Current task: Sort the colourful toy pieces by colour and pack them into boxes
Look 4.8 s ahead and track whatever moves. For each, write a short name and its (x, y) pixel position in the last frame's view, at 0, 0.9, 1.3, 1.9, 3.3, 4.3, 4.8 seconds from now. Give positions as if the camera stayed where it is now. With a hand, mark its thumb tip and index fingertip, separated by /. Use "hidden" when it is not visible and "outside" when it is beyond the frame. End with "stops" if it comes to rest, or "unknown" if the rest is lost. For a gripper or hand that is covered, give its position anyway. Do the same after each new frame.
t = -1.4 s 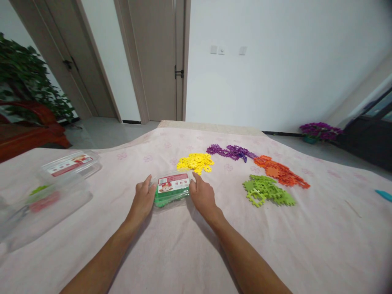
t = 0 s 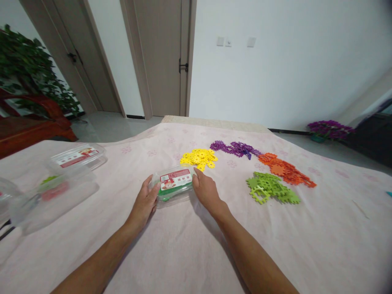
clear lidded box of green pieces: (175, 185) (178, 178) (179, 179) (180, 179) (163, 169) (169, 155) (170, 157)
left hand: (162, 182)/(155, 175) (165, 172)/(161, 166) (168, 175)/(161, 166) (169, 174)/(164, 166) (150, 168)/(148, 171) (167, 164)/(171, 155) unknown
right hand: (195, 176)/(195, 169) (195, 177)/(196, 170) (197, 172)/(198, 167) (196, 166)/(197, 171) (193, 172)/(190, 170) stops

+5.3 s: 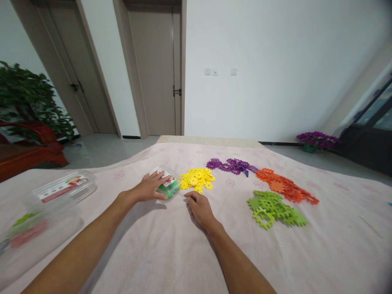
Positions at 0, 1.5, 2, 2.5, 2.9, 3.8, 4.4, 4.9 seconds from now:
clear lidded box of green pieces: (165, 184) (167, 167) stops
clear plastic box base: (66, 192) (66, 192) (59, 195) (139, 195) (177, 219) (184, 216) (190, 213) (181, 205)
clear box lid with label: (62, 187) (62, 187) (58, 188) (139, 186) (177, 204) (184, 201) (187, 201) (179, 187)
left hand: (166, 196)/(170, 177) (119, 177)/(112, 166) (95, 179)/(101, 178) (141, 201)/(157, 188) (159, 221)/(173, 216) (181, 206)/(180, 189) (191, 224)/(195, 200) (175, 200)/(178, 189)

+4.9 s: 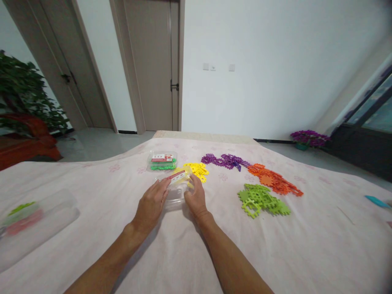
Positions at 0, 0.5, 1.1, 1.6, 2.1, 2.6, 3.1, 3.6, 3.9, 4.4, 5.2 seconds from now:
clear plastic box base: (175, 196) (170, 195) (168, 198) (156, 197) (157, 197) (162, 196) (162, 196) (162, 196) (163, 196) (163, 197) (160, 196)
clear box lid with label: (173, 179) (128, 174) (125, 180) stops
yellow gear pieces: hidden hidden hidden hidden hidden hidden hidden hidden (196, 175) (155, 194) (155, 194)
left hand: (168, 191)/(172, 181) (124, 176)/(126, 177) (145, 179)/(143, 171) (143, 185)/(143, 175) (143, 182)/(142, 174) (147, 179)/(145, 173) (148, 179)/(147, 173) (149, 180)/(148, 175) (149, 179)/(149, 174) (149, 180)/(149, 175) (146, 180)/(144, 175)
right hand: (187, 193)/(189, 174) (188, 193)/(190, 175) (198, 181)/(195, 175) (178, 170)/(180, 165) (177, 178)/(178, 175) (184, 169)/(185, 164) (194, 176)/(192, 172) (187, 195)/(190, 185) (194, 179)/(196, 178) (191, 175)/(189, 174) (181, 187)/(183, 182)

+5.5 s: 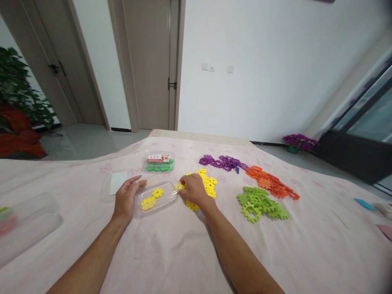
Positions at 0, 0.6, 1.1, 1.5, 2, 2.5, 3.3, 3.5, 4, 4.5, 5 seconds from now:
yellow gear pieces: (180, 187) (187, 175) (165, 198) (165, 198) (165, 198) hidden hidden hidden hidden hidden hidden
yellow gear piece: hidden hidden hidden (188, 192) (181, 177) (172, 194) hidden hidden hidden hidden hidden
yellow gear pieces: hidden hidden hidden hidden hidden (192, 203) (191, 179) (175, 192) hidden hidden hidden
left hand: (141, 182)/(140, 177) (144, 182)/(144, 178) (146, 182)/(147, 178) (146, 182)/(147, 179) (146, 183)/(147, 179) (147, 183)/(147, 179) (146, 183)/(148, 179) (148, 183)/(150, 179) stops
right hand: (179, 190)/(181, 183) (187, 174)/(188, 175) (188, 184)/(188, 178) (185, 196)/(187, 189) (181, 175)/(185, 172) (198, 210)/(189, 199) (192, 179)/(192, 177) (186, 179)/(186, 175) (196, 193)/(201, 181) (196, 193)/(199, 181) (193, 193)/(196, 183)

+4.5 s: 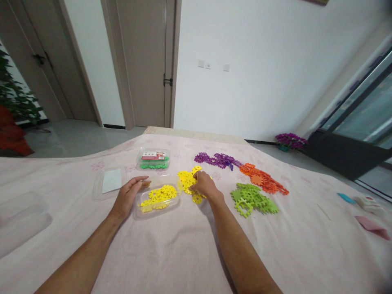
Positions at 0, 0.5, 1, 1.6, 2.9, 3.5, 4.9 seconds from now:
yellow gear pieces: hidden (190, 191) (189, 189) (192, 172) hidden hidden hidden
yellow gear pieces: hidden hidden hidden hidden (181, 184) (180, 184) (171, 181)
right hand: (191, 190)/(194, 177) (188, 190)/(191, 180) (188, 196)/(192, 184) (189, 177)/(193, 174) (182, 188)/(183, 181) (181, 188)/(181, 181) (176, 172)/(176, 167)

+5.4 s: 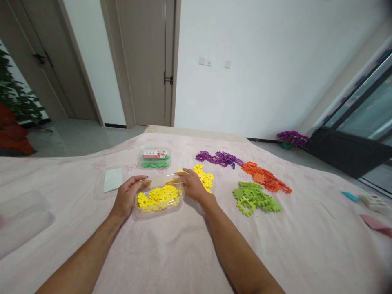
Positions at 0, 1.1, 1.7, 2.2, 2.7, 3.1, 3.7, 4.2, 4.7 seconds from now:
yellow gear pieces: hidden (182, 173) (182, 176) (168, 172) hidden hidden hidden hidden hidden
right hand: (180, 184)/(174, 185) (185, 177)/(187, 172) (186, 177)/(186, 176) (172, 167)/(173, 165) unknown

